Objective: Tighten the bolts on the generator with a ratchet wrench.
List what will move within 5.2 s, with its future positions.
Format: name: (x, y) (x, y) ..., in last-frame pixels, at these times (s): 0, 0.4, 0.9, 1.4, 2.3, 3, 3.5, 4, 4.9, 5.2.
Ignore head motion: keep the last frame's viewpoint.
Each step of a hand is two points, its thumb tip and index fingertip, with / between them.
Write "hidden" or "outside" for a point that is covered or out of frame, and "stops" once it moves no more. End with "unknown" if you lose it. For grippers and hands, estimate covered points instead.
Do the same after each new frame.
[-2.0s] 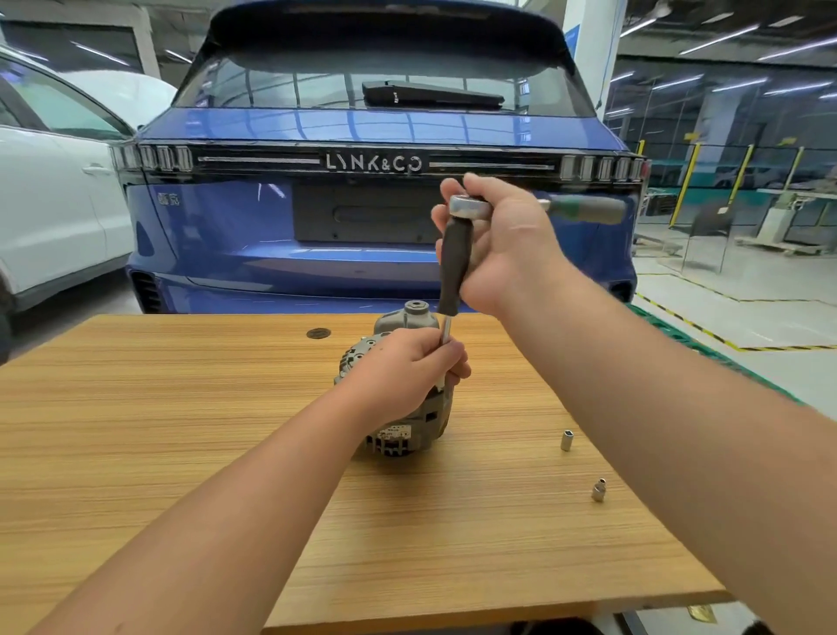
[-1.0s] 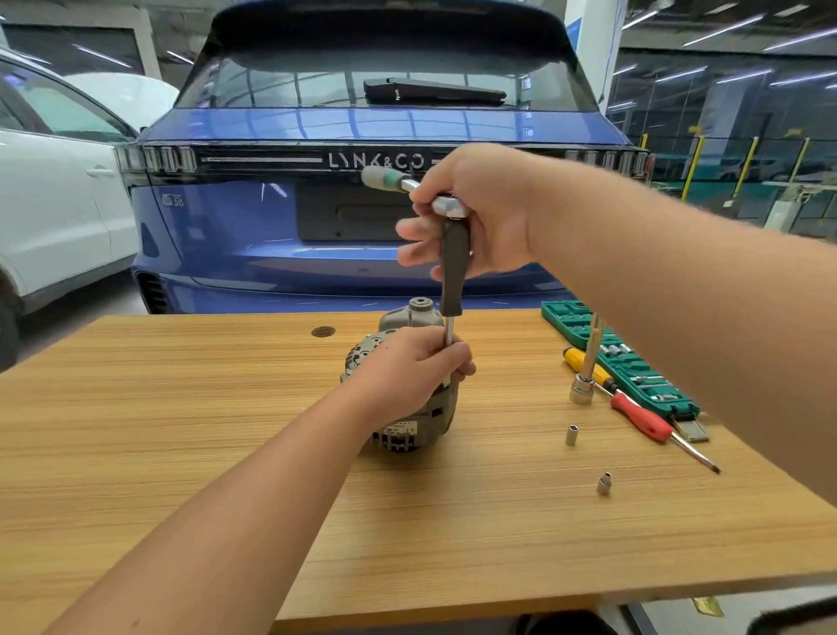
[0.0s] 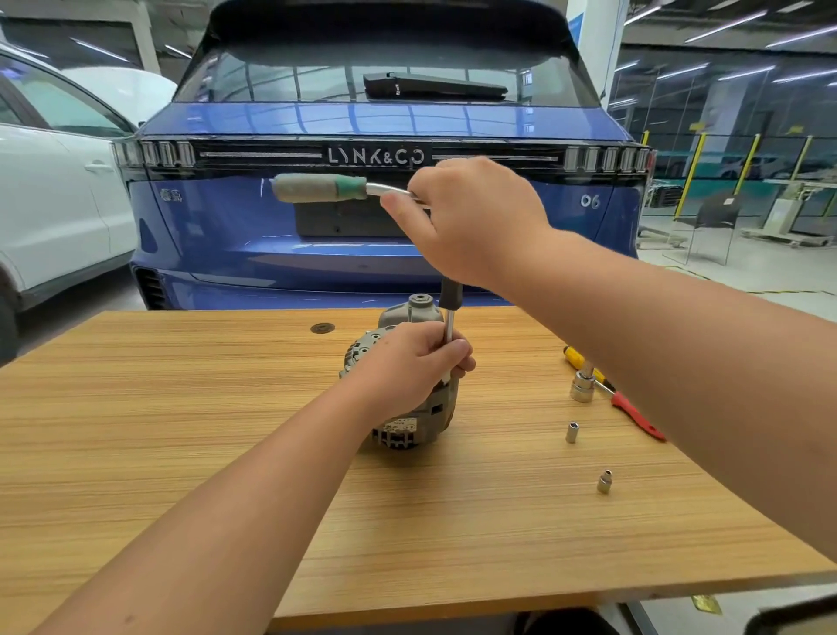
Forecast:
ratchet wrench with green-grey handle and black extension: (382, 191) (462, 202) (431, 192) (420, 183) (406, 198) (505, 202) (400, 198) (460, 210) (409, 197) (416, 185)
right hand: (390, 188)/(433, 226) (444, 185)/(437, 187) (427, 197)/(435, 208) (436, 191)/(451, 216) (411, 195)/(415, 206) (462, 170)/(462, 184) (401, 200)/(416, 208) (445, 193)/(436, 212) (417, 194)/(418, 210) (426, 188)/(439, 212)

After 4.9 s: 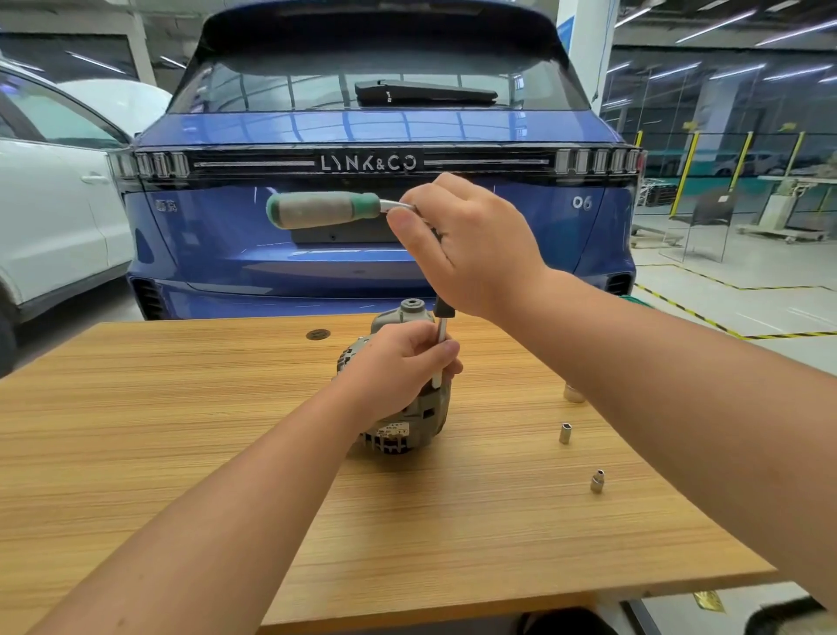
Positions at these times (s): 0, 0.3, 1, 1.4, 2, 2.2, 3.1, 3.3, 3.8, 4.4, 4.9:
ratchet wrench with green-grey handle and black extension: (394, 206) (401, 193) (395, 206) (376, 201) (476, 221) (399, 208) (449, 215) (442, 221) (395, 210) (447, 215) (412, 214)
right hand: (400, 202)/(404, 218) (411, 195)/(424, 219) (406, 210)/(411, 215) (386, 199)/(418, 235) (435, 197)/(419, 184) (415, 213)/(412, 219) (434, 192)/(422, 195) (440, 204)/(423, 203) (391, 212)/(389, 221) (422, 195)/(406, 201) (404, 215)/(405, 220)

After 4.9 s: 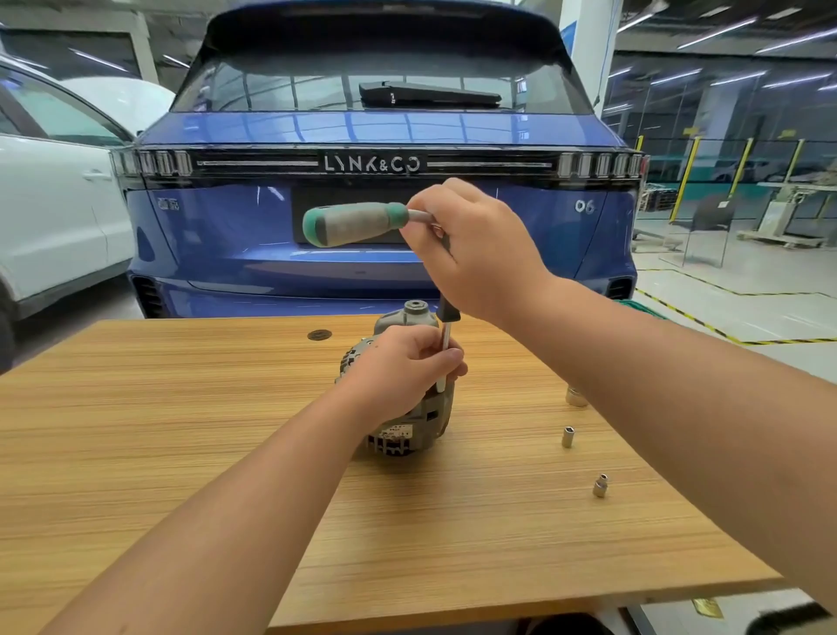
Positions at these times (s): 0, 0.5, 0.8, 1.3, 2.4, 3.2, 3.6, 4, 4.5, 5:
ratchet wrench with green-grey handle and black extension: (420, 216) (375, 212) (462, 217) (457, 219) (440, 220) (457, 218) (444, 239) (471, 216) (492, 215) (494, 209)
left hand: (458, 346)/(465, 357) (455, 346)/(465, 359) (457, 347)/(465, 356) (457, 348)/(467, 359) (448, 355)/(456, 365) (461, 349)/(448, 379) (462, 343)/(455, 370) (465, 348)/(458, 375) (478, 337)/(457, 363) (492, 345)/(468, 341)
right hand: (412, 217)/(413, 222) (385, 212)/(414, 245) (435, 204)/(416, 201) (460, 203)/(456, 202) (436, 210)/(431, 200) (451, 206)/(438, 211) (463, 211)/(425, 201) (428, 211)/(445, 230) (492, 226)/(458, 184) (465, 199)/(473, 220)

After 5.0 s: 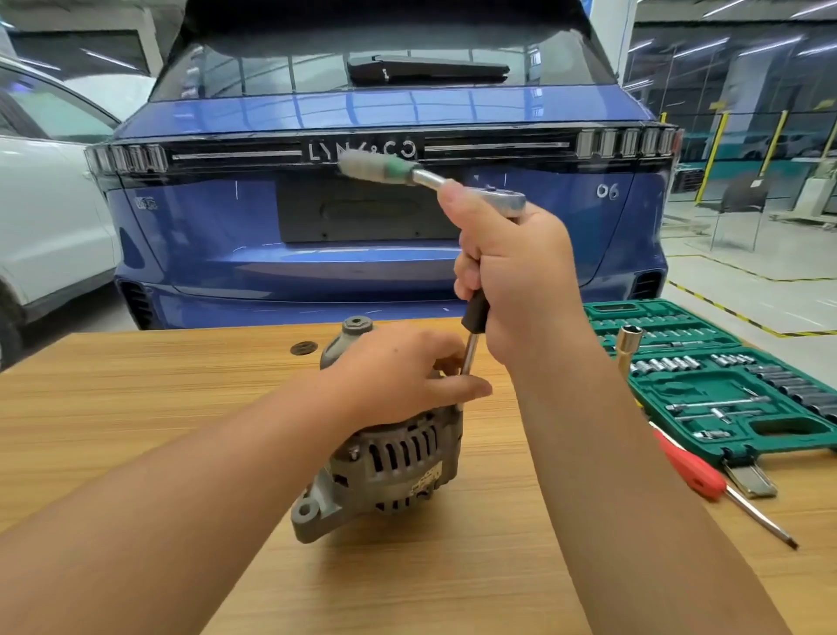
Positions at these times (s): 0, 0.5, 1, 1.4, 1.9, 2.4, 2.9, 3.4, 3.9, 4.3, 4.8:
ratchet wrench with green-grey handle and black extension: (489, 202) (492, 203) (498, 202) (516, 207) (499, 200) (480, 207) (462, 205) (480, 200) (483, 205) (498, 200) (475, 207)
left hand: (492, 382)/(463, 372) (487, 357)/(462, 375) (489, 358)/(465, 377) (490, 358)/(467, 381) (492, 359)/(466, 381) (483, 354)/(465, 377) stops
right hand: (448, 189)/(460, 217) (481, 217)/(459, 162) (449, 208)/(450, 208) (457, 218)/(476, 169) (464, 192)/(464, 212) (467, 218)/(444, 161) (435, 233)/(423, 206) (444, 203)/(447, 217) (487, 196)/(456, 168) (451, 207)/(453, 213) (468, 217)/(453, 168)

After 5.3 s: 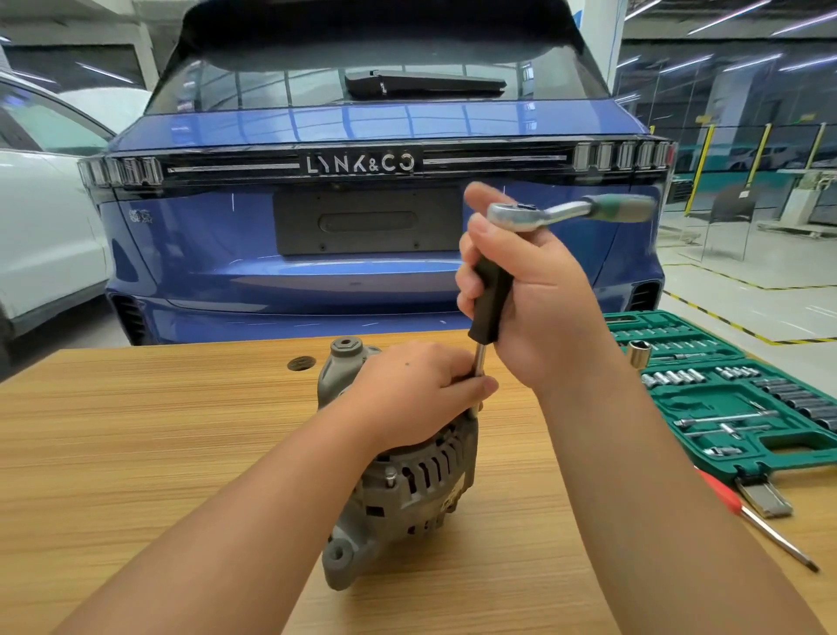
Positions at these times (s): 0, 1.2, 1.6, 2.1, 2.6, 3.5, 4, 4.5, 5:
ratchet wrench with green-grey handle and black extension: (515, 217) (468, 225) (482, 216) (489, 223) (523, 216) (487, 216) (494, 223) (509, 219) (481, 223)
right hand: (465, 223)/(462, 202) (438, 244)/(443, 182) (449, 207)/(448, 227) (466, 233)/(454, 171) (473, 213)/(469, 218) (469, 233)/(452, 210) (519, 207)/(456, 187) (460, 228)/(469, 174) (493, 199)/(449, 199)

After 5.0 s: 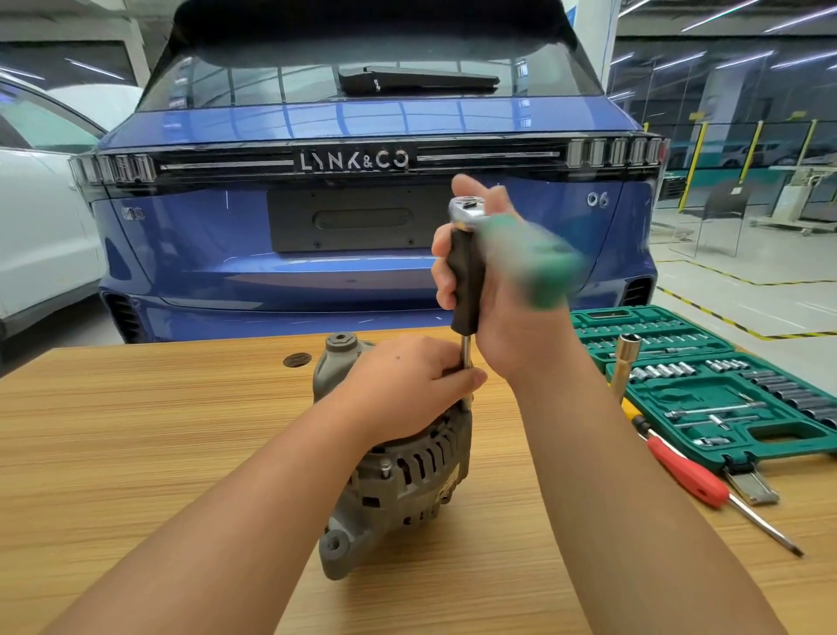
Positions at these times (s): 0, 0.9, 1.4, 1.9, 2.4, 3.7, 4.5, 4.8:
ratchet wrench with green-grey handle and black extension: (472, 217) (465, 223) (476, 217) (480, 211) (484, 215) (476, 218) (492, 215) (496, 208)
right hand: (484, 193)/(441, 194) (469, 199)/(450, 191) (439, 235)/(447, 177) (465, 197)/(459, 211) (467, 222)/(458, 162) (476, 192)/(446, 182) (508, 214)/(456, 173) (468, 200)/(466, 218)

